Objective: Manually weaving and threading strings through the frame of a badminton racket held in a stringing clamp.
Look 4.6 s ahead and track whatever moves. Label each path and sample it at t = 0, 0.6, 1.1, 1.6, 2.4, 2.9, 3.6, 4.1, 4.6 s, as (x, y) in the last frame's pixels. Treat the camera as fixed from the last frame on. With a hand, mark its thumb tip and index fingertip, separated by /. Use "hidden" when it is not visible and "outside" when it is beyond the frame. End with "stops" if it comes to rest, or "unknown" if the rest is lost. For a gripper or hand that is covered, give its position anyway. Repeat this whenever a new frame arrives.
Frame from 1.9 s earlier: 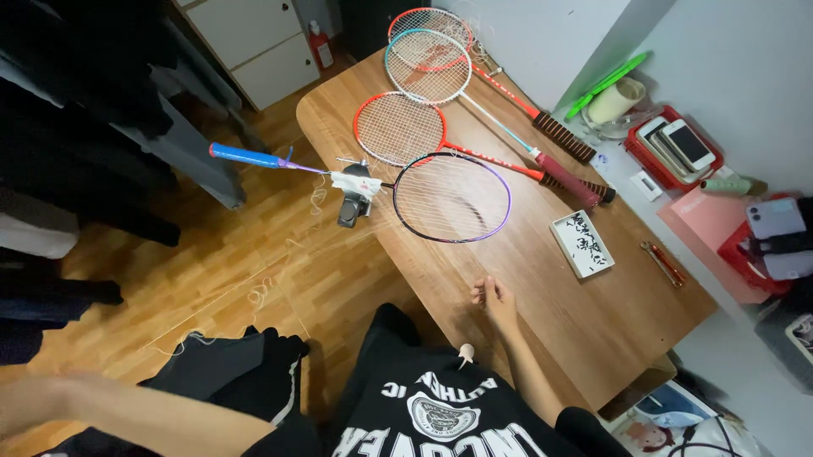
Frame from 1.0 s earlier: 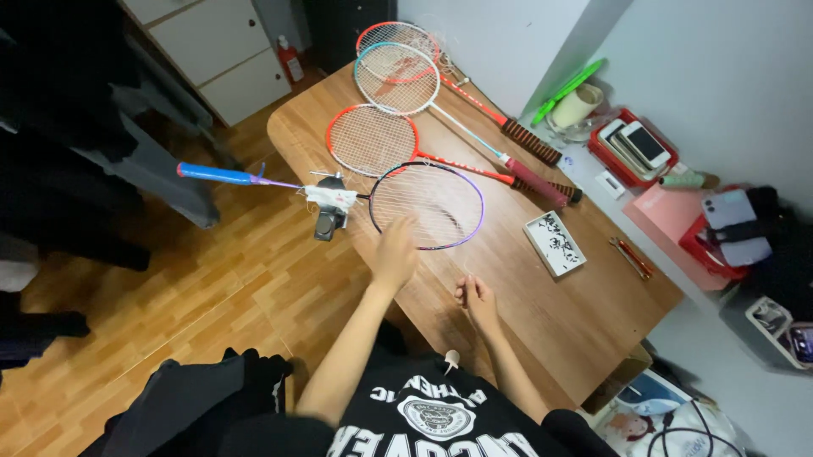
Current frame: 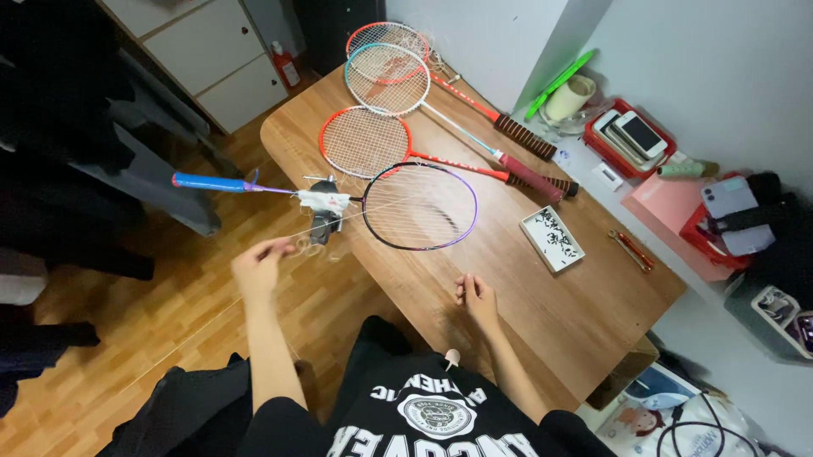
white racket string: (318, 228) (265, 290) (258, 340) (246, 359) (447, 163) (443, 160) (453, 168) (440, 157) (452, 162)
left hand: (287, 249)/(289, 240) (220, 304)/(222, 301) (149, 398)/(149, 415) (255, 372)/(254, 364) (304, 297)/(311, 294) (284, 277)/(292, 275) (285, 254)/(292, 254) (289, 251)/(295, 255) (296, 258)/(299, 261)
right hand: (468, 274)/(457, 283) (467, 262)/(455, 270) (451, 266)/(440, 274) (444, 264)/(434, 274) (453, 161)/(457, 167) (448, 160)/(449, 157) (455, 161)/(454, 169) (442, 158)/(445, 158) (456, 136)/(455, 164)

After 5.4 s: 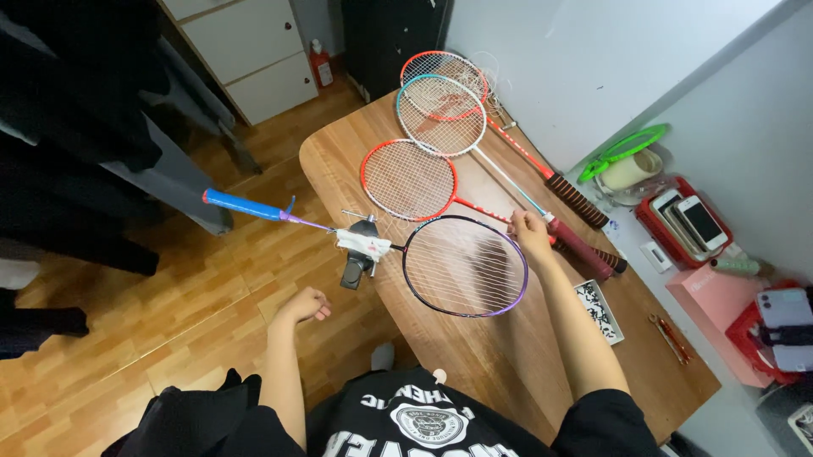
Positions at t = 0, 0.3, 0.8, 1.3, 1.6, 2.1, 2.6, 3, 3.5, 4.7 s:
white racket string: (506, 228) (497, 230) (521, 226) (536, 233) (550, 247) (597, 268) (636, 288) (615, 271) (591, 268) (591, 253)
left hand: (323, 299)/(330, 307) (319, 302)/(324, 308) (421, 272)/(427, 279) (512, 228)/(516, 227) (566, 271)/(579, 270) (571, 267)/(583, 238) (545, 248)/(551, 246) (588, 274)/(596, 276) (597, 293)/(604, 298) (436, 218)/(434, 215)
right hand: (516, 209)/(510, 219) (499, 234)/(502, 233) (561, 201)/(547, 214) (595, 234)/(572, 253) (544, 250)/(531, 234) (617, 248)/(608, 245) (751, 339)/(775, 350) (602, 285)/(611, 270) (575, 262)/(581, 257) (686, 277)/(684, 270)

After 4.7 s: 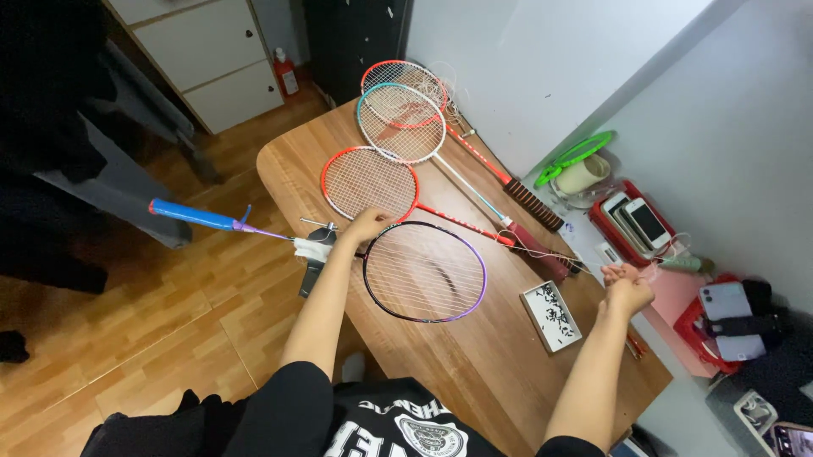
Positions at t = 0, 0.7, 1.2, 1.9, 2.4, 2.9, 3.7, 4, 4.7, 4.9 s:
white racket string: (546, 254) (546, 255) (357, 219) (374, 213) (325, 201) (330, 198) (443, 230) (446, 231) (509, 266) (518, 269)
left hand: (396, 223)/(395, 221) (299, 187)/(309, 183) (314, 205)/(322, 202) (328, 208)/(335, 207) (279, 189)/(283, 185) (270, 180)/(281, 172) (409, 228)/(420, 220) (409, 223)/(412, 222) stops
right hand: (634, 273)/(633, 267) (637, 277)/(628, 271) (680, 323)/(678, 319) (433, 216)/(423, 214) (460, 229)/(460, 226) (465, 232)/(462, 229) (465, 236)/(464, 235) (477, 241)/(477, 240) (529, 278)/(530, 277) (540, 283)/(539, 286)

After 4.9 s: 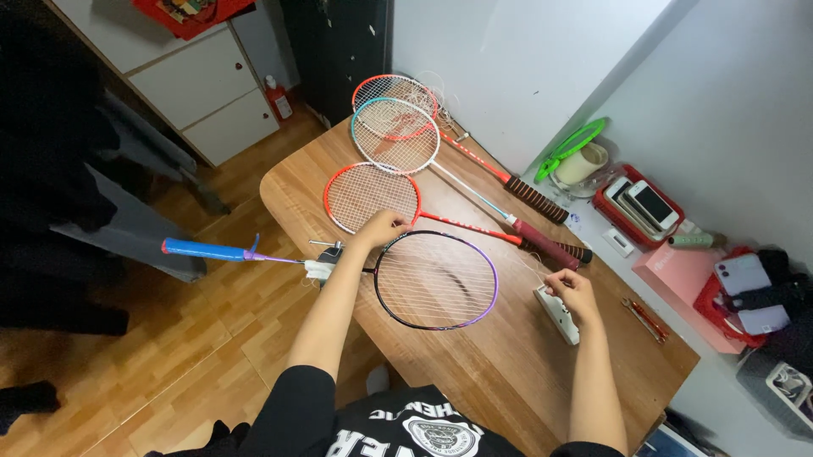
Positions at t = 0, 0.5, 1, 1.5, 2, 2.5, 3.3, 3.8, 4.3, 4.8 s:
white racket string: (523, 264) (528, 255) (546, 266) (541, 273) (439, 236) (442, 239) (422, 230) (442, 233) (468, 235) (531, 267)
small white box of black grommets: (559, 314) (559, 314) (559, 314) (559, 314) (559, 314) (566, 301) (604, 296) stops
right hand: (548, 275)/(546, 278) (560, 258)/(558, 258) (598, 286)/(600, 283) (630, 306)/(630, 310) (464, 241)/(462, 228) (573, 317)/(546, 309) (437, 227)/(436, 234) (460, 238)/(462, 235) (491, 236)/(488, 236) (569, 284)/(569, 282)

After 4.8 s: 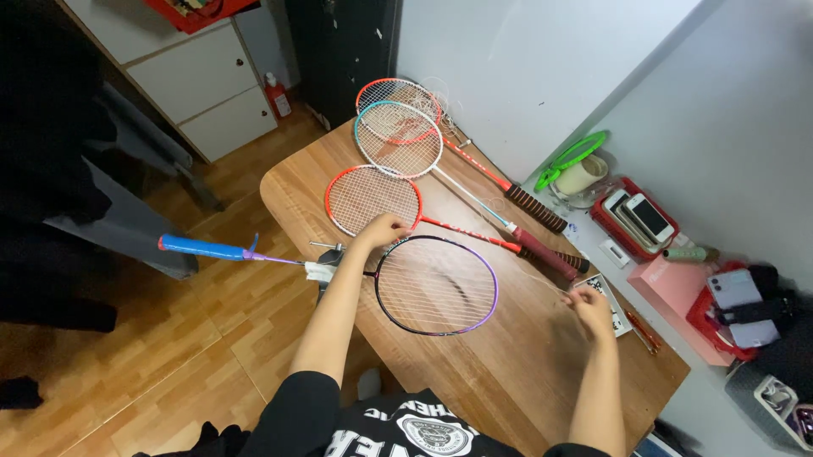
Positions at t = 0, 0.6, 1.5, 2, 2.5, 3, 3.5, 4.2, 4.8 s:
white racket string: (531, 275) (546, 322) (486, 261) (500, 252) (556, 265) (512, 267) (522, 254) (495, 251) (514, 264)
left hand: (408, 235)/(409, 234) (502, 282)/(510, 301) (514, 272)/(525, 263) (498, 252)/(504, 254) (491, 244)/(489, 241) (529, 284)/(538, 286) (486, 244)/(486, 242) (504, 253)/(507, 249) (483, 239)/(490, 237)
right hand: (568, 292)/(567, 291) (596, 360)/(594, 365) (490, 256)/(488, 248) (496, 243)/(497, 240) (615, 284)/(614, 285) (508, 264)/(504, 255) (544, 243)/(544, 243) (491, 247)/(492, 234) (540, 254)/(532, 251)

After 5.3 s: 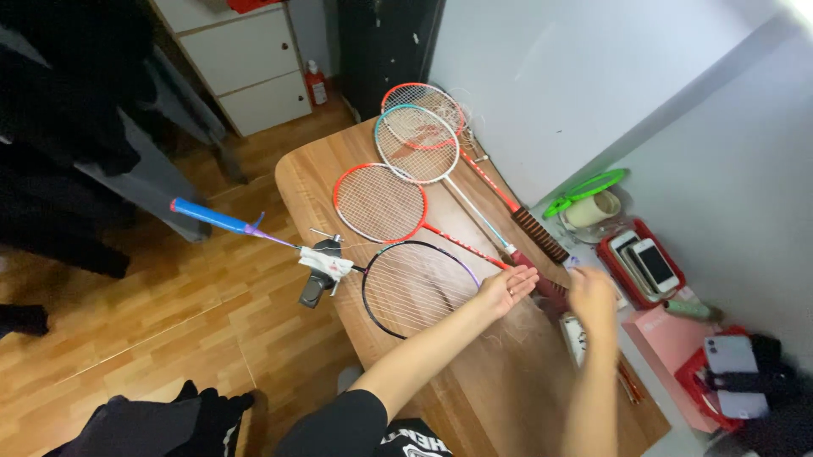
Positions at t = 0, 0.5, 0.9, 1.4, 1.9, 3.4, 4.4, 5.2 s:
white racket string: (540, 298) (491, 272) (504, 292) (491, 285) (521, 289) (487, 302) (490, 283) (518, 298)
left hand: (512, 266)/(524, 266) (510, 288)/(514, 281) (474, 259)/(489, 256) (502, 292)/(508, 287) (485, 259)/(495, 256) (488, 288)/(490, 279) (472, 322)/(487, 313) (394, 242)/(393, 241)
right hand: (574, 270)/(572, 271) (487, 265)/(488, 263) (514, 289)/(512, 292) (491, 268)/(488, 268) (564, 291)/(562, 291) (473, 265)/(474, 264) (486, 247)/(478, 254) (597, 304)/(596, 310)

